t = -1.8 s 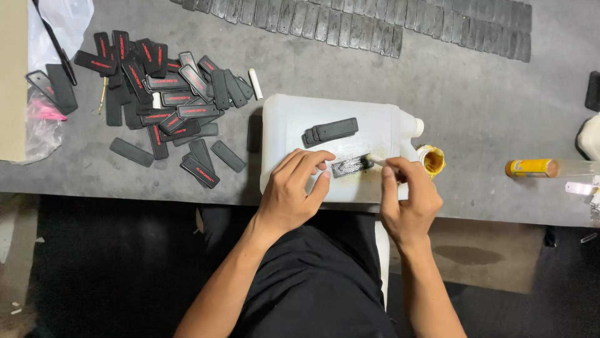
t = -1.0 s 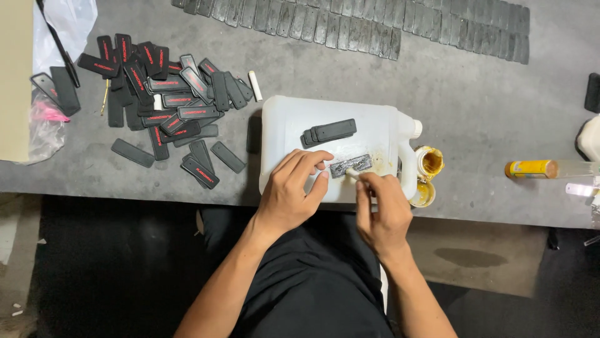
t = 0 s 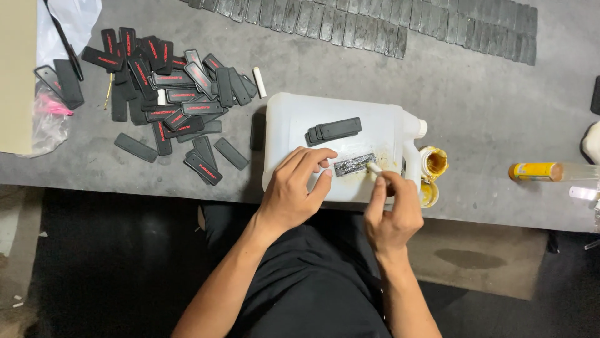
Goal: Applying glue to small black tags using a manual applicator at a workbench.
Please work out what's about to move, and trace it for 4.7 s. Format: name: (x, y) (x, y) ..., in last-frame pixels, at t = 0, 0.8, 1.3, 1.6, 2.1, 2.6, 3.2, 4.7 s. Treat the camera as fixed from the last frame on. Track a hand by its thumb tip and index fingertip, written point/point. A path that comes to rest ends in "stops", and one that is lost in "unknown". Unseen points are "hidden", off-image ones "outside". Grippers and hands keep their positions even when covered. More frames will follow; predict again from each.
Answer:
white glue applicator stick: (377, 170) (423, 196) (426, 197) (429, 199) (403, 185) (368, 167) (365, 172) (318, 157)
small black rectangular tag: (340, 128) (340, 128) (345, 126) (351, 121) (323, 160) (318, 159) (311, 160) (309, 157)
left hand: (327, 167)/(336, 156) (343, 178)/(349, 159) (334, 136)/(329, 119) (341, 132)/(336, 113) (320, 181)/(309, 160) (308, 177)/(300, 162) (300, 176)/(292, 165) (296, 173)/(290, 167)
right hand: (385, 177)/(383, 170) (433, 203)/(434, 199) (436, 203)/(439, 198) (438, 204)/(440, 199) (407, 189)/(412, 183) (376, 170)/(377, 167) (379, 167)/(368, 175) (329, 161)/(322, 161)

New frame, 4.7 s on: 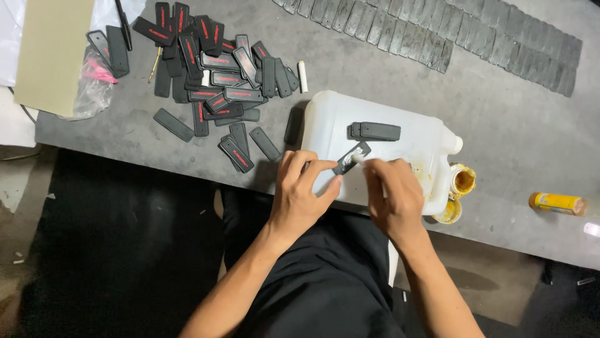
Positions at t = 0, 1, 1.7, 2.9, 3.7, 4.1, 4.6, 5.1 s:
white glue applicator stick: (362, 161) (365, 158) (377, 167) (396, 164) (377, 149) (377, 157) (371, 164) (370, 178)
right hand: (372, 166)/(365, 165) (375, 163)/(368, 163) (388, 171)/(382, 171) (408, 169)/(399, 162) (392, 156)/(383, 153) (391, 165)/(381, 161) (381, 173)/(372, 171) (375, 190)/(369, 186)

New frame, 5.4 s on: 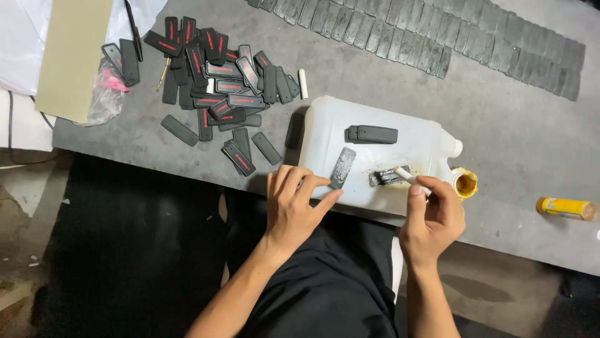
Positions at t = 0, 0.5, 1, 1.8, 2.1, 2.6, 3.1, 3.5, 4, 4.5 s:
white glue applicator stick: (412, 180) (425, 196) (402, 186) (396, 175) (395, 185) (388, 185) (394, 175) (367, 164) (362, 153) (366, 149)
left hand: (340, 188)/(325, 184) (329, 195)/(346, 164) (332, 176)/(352, 156) (333, 171)/(339, 153) (334, 171)/(336, 153) (337, 181)/(338, 159) (339, 177)/(341, 161) (336, 175)/(341, 159) stops
right hand: (421, 188)/(420, 180) (425, 204)/(434, 197) (407, 192)/(406, 186) (407, 175)/(403, 171) (413, 181)/(404, 179) (398, 182)/(393, 180) (405, 178)/(403, 168) (375, 167)/(371, 163) (372, 153)/(368, 148) (374, 153)/(370, 147)

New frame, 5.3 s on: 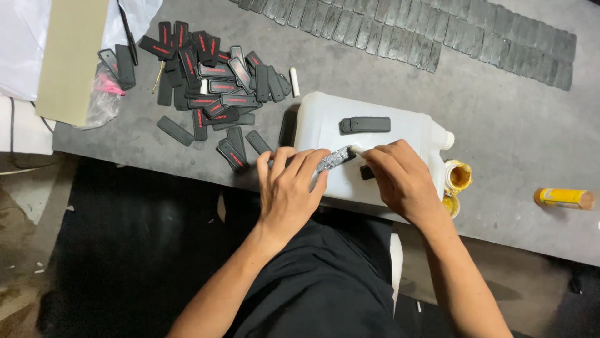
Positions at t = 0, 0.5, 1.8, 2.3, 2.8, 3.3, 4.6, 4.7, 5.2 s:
white glue applicator stick: (359, 151) (359, 150) (346, 164) (319, 184) (316, 200) (409, 214) (469, 85) (468, 82) (467, 78)
small black rectangular tag: (337, 159) (336, 160) (335, 158) (327, 176) (329, 177) (360, 172) (452, 78) (451, 76) (455, 67)
left hand: (324, 170)/(327, 153) (322, 170)/(328, 153) (326, 180)/(324, 156) (298, 179)/(318, 152) (304, 185)/(319, 161) (341, 181)/(348, 161) (444, 94)/(454, 70) (443, 93)/(453, 69) (446, 86)/(451, 63)
right hand: (370, 156)/(363, 156) (374, 154)/(367, 152) (354, 171)/(345, 166) (329, 194)/(321, 189) (330, 215)/(319, 207) (420, 222)/(414, 216) (468, 83)/(460, 78) (466, 81)/(459, 75) (464, 77)/(459, 71)

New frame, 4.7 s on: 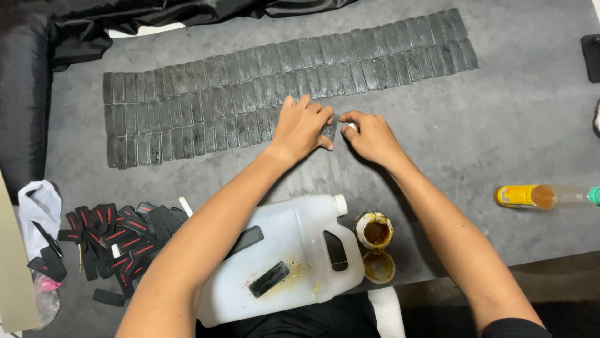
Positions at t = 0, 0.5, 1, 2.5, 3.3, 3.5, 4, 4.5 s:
white glue applicator stick: (351, 126) (346, 124) (342, 114) hidden (321, 187) (307, 267) (319, 298) outside
small black rectangular tag: (269, 279) (269, 279) (269, 279) (269, 279) (269, 279) (269, 279) (267, 281) (272, 294)
small black rectangular tag: (330, 129) (328, 121) (326, 120) (319, 118) (313, 120) stops
left hand: (332, 147)/(326, 123) (332, 139)/(321, 120) (331, 139)/(319, 119) (105, 266)/(120, 261) (215, 320)/(208, 310) (221, 322)/(213, 310) (239, 316)/(228, 308) outside
right hand: (345, 128)/(340, 122) (340, 126)/(337, 119) (335, 116)/(333, 114) (330, 113)/(331, 109) (321, 188)/(324, 171) (304, 269)/(307, 253) (324, 297)/(324, 287) (297, 332)/(288, 319)

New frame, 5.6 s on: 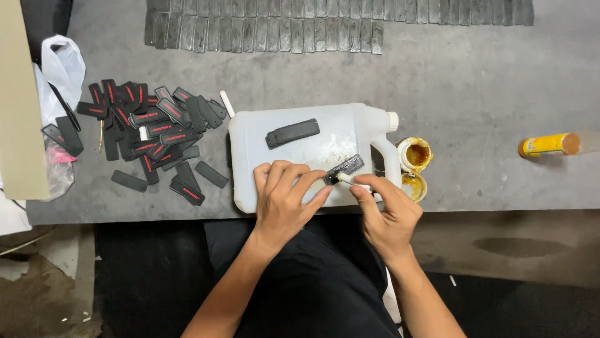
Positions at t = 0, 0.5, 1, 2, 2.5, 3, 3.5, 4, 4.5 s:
white glue applicator stick: (352, 181) (340, 176) (347, 173) (374, 157) (417, 166) hidden hidden hidden hidden
small black rectangular tag: (344, 169) (343, 169) (342, 169) (343, 168) (352, 172) (376, 195) (411, 61) (391, 43) (388, 41)
left hand: (329, 183)/(322, 175) (323, 182)/(314, 177) (321, 181)/(312, 179) (323, 182)/(315, 178) (334, 186)/(332, 177) (359, 185)/(373, 172) (295, 145)/(303, 132) (285, 147)/(291, 136) (282, 150)/(285, 137)
right hand: (351, 186)/(355, 177) (340, 176)/(342, 176) (349, 173)/(350, 174) (383, 151)/(384, 153) (431, 158)/(424, 155) (397, 204)/(389, 209) (425, 71)/(423, 82) (401, 51)/(402, 57) (394, 47)/(397, 44)

